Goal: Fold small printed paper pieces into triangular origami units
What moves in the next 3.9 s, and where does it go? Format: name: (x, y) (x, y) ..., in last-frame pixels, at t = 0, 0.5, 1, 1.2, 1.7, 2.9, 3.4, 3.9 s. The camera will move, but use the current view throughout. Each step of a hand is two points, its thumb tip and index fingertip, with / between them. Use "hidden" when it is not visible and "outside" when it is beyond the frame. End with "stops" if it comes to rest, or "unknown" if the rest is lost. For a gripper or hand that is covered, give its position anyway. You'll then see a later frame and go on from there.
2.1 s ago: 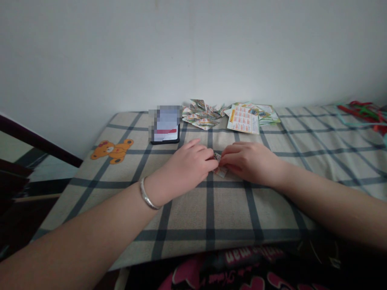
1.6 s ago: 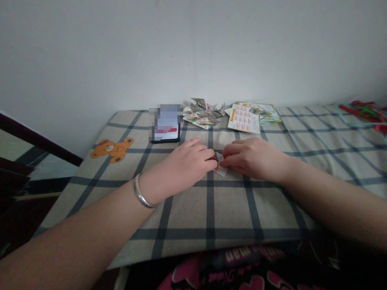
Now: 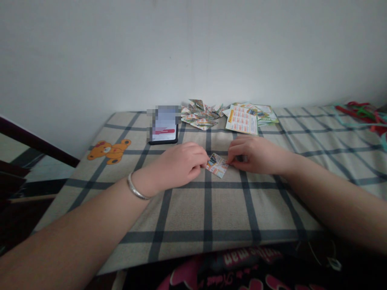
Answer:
small folded printed paper piece: (217, 165) (218, 166) (216, 169) (216, 169) (215, 172) (218, 158) (215, 159) (210, 160)
left hand: (200, 164)/(208, 167) (211, 169)/(212, 163) (211, 170)/(211, 158) (211, 171)/(211, 158) (208, 170)/(207, 164) (209, 158)/(210, 159) (204, 157)/(207, 158) (199, 158)/(202, 161)
right hand: (233, 163)/(230, 166) (224, 162)/(221, 160) (220, 163)/(216, 160) (221, 163)/(219, 160) (218, 165)/(218, 162) (218, 164)/(218, 161) (224, 162)/(218, 161) (221, 164)/(212, 165)

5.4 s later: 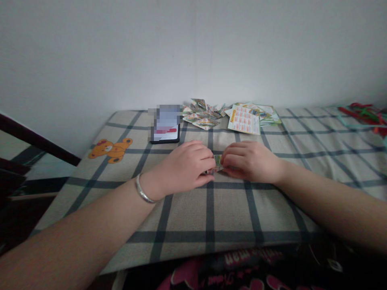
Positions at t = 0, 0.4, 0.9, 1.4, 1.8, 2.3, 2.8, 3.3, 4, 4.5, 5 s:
left hand: (214, 178)/(209, 171) (212, 170)/(207, 171) (206, 168)/(206, 170) (208, 164)/(207, 165) (207, 163)/(202, 166) (208, 163)/(203, 165) (214, 166)/(205, 170) (215, 168)/(206, 173) (214, 168)/(208, 172) (216, 169)/(210, 174) (212, 178)/(217, 180)
right hand: (223, 169)/(225, 167) (225, 173)/(219, 170) (224, 165)/(222, 164) (226, 165)/(227, 164) (225, 162)/(230, 162) (224, 160)/(229, 162) (224, 164)/(228, 165) (220, 165)/(222, 162) (221, 169)/(221, 166) (220, 165)/(223, 164) (222, 161)/(223, 160)

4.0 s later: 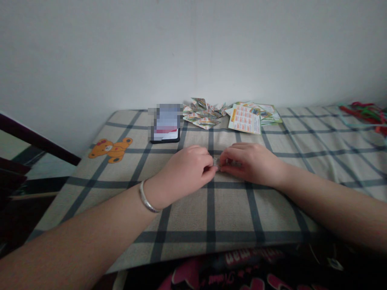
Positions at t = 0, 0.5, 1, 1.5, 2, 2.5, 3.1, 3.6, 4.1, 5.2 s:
left hand: (215, 168)/(209, 172) (217, 169)/(211, 174) (213, 178)/(218, 180) (210, 176)/(218, 172) (210, 178)/(222, 175) (210, 176)/(221, 177) (209, 172)/(214, 172) (211, 171)/(212, 170) (211, 171)/(214, 170) (207, 180)/(215, 172)
right hand: (222, 169)/(222, 166) (221, 165)/(223, 163) (223, 161)/(224, 160) (224, 160)/(223, 160) (225, 162)/(223, 162) (226, 167)/(219, 166) (221, 167)/(219, 163) (220, 165)/(220, 164) (221, 165)/(220, 164) (224, 169)/(221, 170)

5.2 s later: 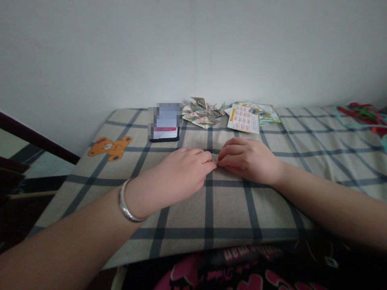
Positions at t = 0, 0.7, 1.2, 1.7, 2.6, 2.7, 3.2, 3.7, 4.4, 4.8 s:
left hand: (205, 177)/(213, 170) (206, 176)/(212, 171) (201, 175)/(211, 171) (199, 173)/(208, 170) (208, 170)/(207, 168) (208, 170)/(206, 168) (209, 168)/(209, 162) (207, 154)/(211, 154) (210, 159)/(214, 152) (212, 162)/(214, 154)
right hand: (222, 167)/(219, 168) (225, 167)/(224, 168) (231, 164)/(230, 166) (234, 163)/(229, 167) (223, 163)/(222, 158) (221, 164)/(219, 159) (221, 161)/(221, 160) (221, 160)/(217, 159) (217, 160)/(219, 158) (217, 161)/(218, 158)

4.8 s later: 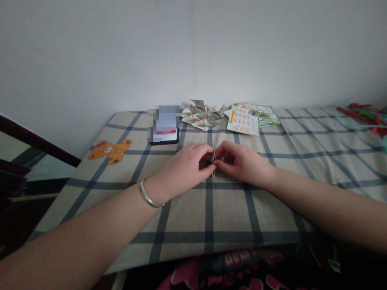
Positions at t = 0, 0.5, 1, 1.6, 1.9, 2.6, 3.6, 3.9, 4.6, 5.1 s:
small folded printed paper piece: (214, 162) (214, 167) (213, 171) (212, 171) (211, 167) (215, 161) (215, 158) (216, 162) stops
left hand: (212, 166)/(214, 157) (210, 166)/(216, 162) (207, 172)/(216, 169) (207, 172)/(214, 171) (207, 172)/(214, 162) (214, 163)/(216, 160) (211, 162)/(204, 165) (211, 165)/(204, 167) (211, 167)/(204, 170) (211, 167)/(207, 168)
right hand: (217, 164)/(218, 161) (220, 165)/(219, 163) (220, 168)/(218, 168) (216, 174)/(219, 170) (214, 176)/(217, 161) (218, 168)/(219, 166) (217, 162)/(222, 165) (218, 166)/(224, 169) (217, 168)/(221, 168) (217, 169)/(218, 166)

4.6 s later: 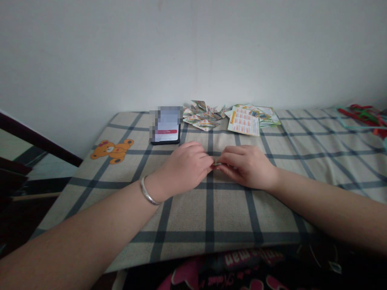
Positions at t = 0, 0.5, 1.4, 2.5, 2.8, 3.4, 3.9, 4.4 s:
left hand: (212, 167)/(205, 171) (212, 168)/(207, 168) (214, 162)/(212, 163) (212, 163)/(211, 164) (213, 163)/(209, 164) (208, 161)/(209, 155) stops
right hand: (218, 168)/(221, 168) (218, 169)/(219, 166) (218, 164)/(218, 162) (223, 165)/(223, 164) (222, 167)/(224, 166) (226, 165)/(223, 161) (232, 163)/(223, 161) (234, 162)/(222, 161)

